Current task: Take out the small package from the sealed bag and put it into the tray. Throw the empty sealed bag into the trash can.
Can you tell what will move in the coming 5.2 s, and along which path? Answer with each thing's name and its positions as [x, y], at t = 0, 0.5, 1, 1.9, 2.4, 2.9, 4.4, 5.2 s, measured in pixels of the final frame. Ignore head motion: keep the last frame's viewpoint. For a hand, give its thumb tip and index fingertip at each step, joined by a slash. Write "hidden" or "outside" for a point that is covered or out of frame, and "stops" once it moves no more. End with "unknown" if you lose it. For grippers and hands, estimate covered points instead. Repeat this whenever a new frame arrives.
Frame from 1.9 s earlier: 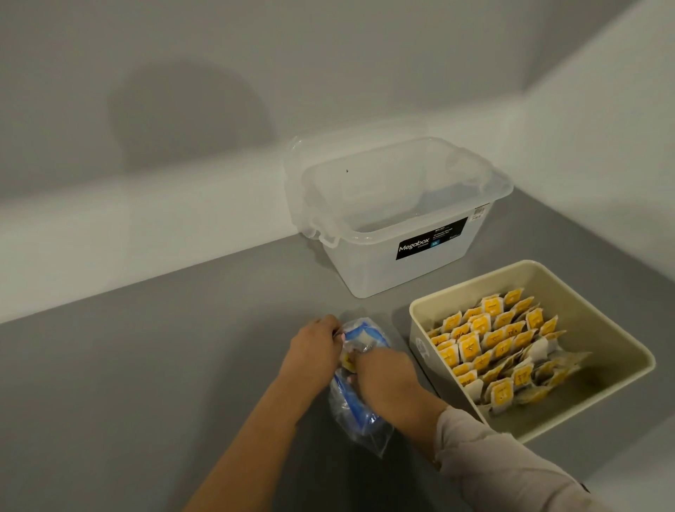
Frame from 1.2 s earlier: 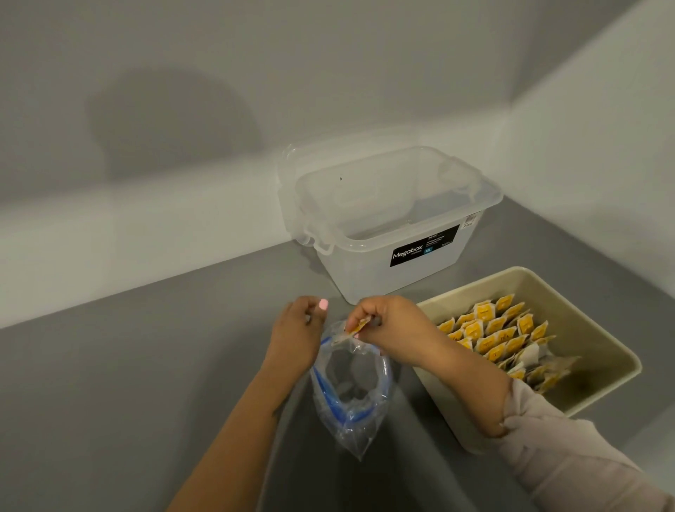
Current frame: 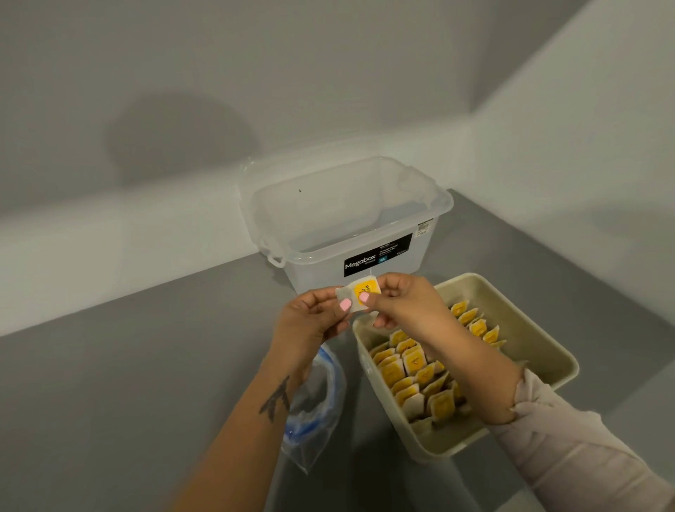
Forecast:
clear zip bag with blue seal: [314, 406] [314, 406] [314, 406] [314, 406] [314, 406] [314, 406] [304, 389] [298, 401]
tea bag with yellow tag: [359, 292] [423, 282] [467, 285] [528, 378] [518, 371] [518, 374] hidden hidden
tea bag with yellow tag: hidden hidden hidden [308, 349] [308, 349] [308, 349] [308, 349] [313, 377]
left hand: [348, 303]/[348, 293] [405, 282]/[403, 282] [455, 293]/[451, 287] [433, 294]/[434, 283] [432, 297]/[434, 287] [434, 297]/[436, 287] [288, 342]/[287, 339] [285, 347]/[286, 352]
right hand: [357, 292]/[357, 291] [409, 287]/[407, 281] [478, 278]/[479, 272] [529, 354]/[520, 360] [518, 353]/[509, 351] [519, 359]/[504, 354] [322, 376]/[326, 371] [315, 373]/[324, 370]

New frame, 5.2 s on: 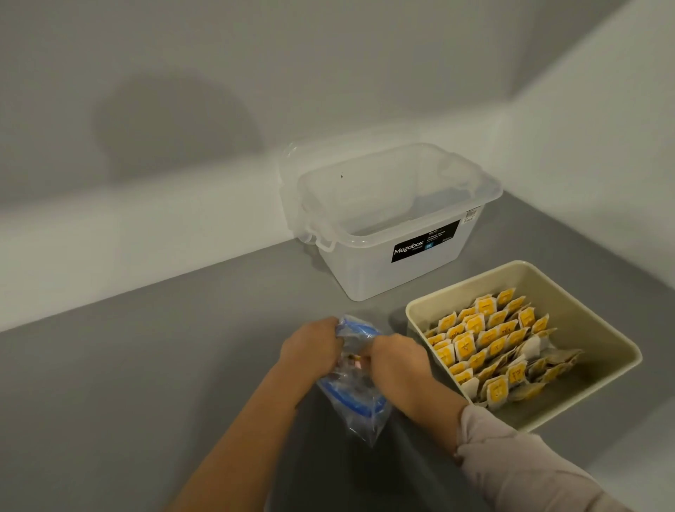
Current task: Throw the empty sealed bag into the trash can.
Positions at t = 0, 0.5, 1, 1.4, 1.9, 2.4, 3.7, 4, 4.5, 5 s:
clear zip bag with blue seal: [353, 382] [350, 373] [364, 364] [364, 364] [364, 364] [364, 364] [364, 364] [364, 364] [364, 364] [342, 356]
tea bag with yellow tag: [356, 361] [361, 315] [382, 278] [455, 276] [530, 301] [549, 334] hidden hidden [517, 427] hidden
left hand: [338, 330]/[337, 335] [338, 338]/[325, 301] [375, 286]/[375, 283] [455, 282]/[450, 280] [532, 311]/[518, 309] [524, 349]/[519, 320] [464, 339]/[468, 324] [465, 336]/[469, 320] [361, 321]/[373, 291] [353, 404]/[353, 353]
right hand: [368, 356]/[374, 353] [371, 314]/[377, 329] [398, 277]/[397, 294] [483, 268]/[482, 266] [557, 297]/[552, 291] [561, 323]/[560, 323] [481, 400]/[477, 401] [483, 405]/[485, 399] [461, 380]/[472, 361] [395, 369]/[397, 350]

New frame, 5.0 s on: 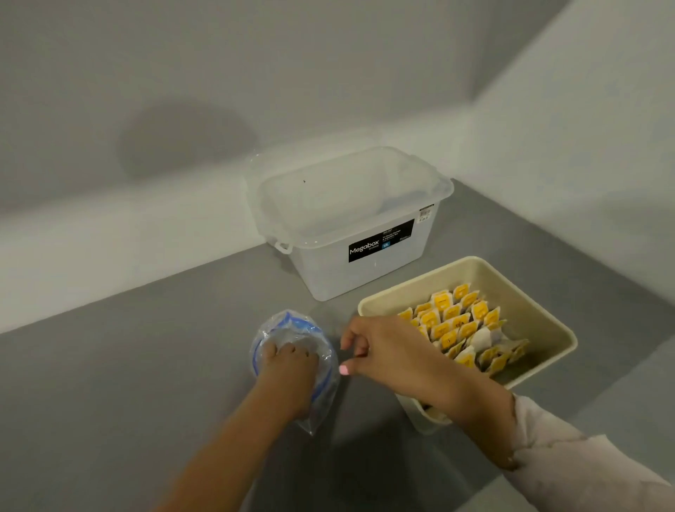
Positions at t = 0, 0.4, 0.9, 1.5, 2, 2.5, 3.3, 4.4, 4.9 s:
clear zip bag with blue seal: [296, 354] [284, 340] [287, 330] [285, 307] [302, 311] [322, 309] [409, 393] outside outside
left hand: [307, 400]/[311, 351] [301, 307]/[302, 330] [258, 272]/[286, 289] [247, 253]/[284, 261] [284, 278]/[298, 282] [308, 304]/[324, 301] [384, 388]/[386, 352] outside outside
right hand: [334, 362]/[339, 344] [297, 350]/[309, 289] [308, 276]/[317, 285] [334, 290]/[320, 298] [313, 285]/[325, 287] [342, 272]/[334, 275] [475, 377]/[459, 345] outside outside

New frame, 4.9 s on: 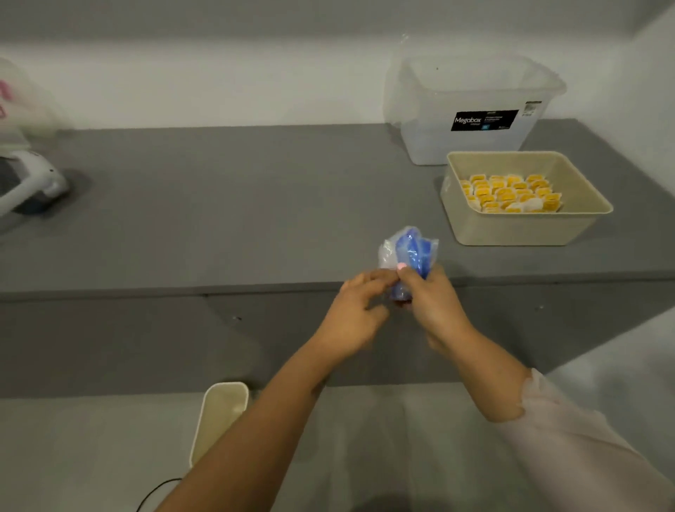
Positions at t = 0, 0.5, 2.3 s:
clear zip bag with blue seal: [408, 259] [194, 340] [222, 421]
left hand: [375, 311]/[399, 275] [182, 350]/[193, 322] unknown
right hand: [397, 265]/[395, 264] [192, 348]/[204, 314] [222, 418]/[220, 418]

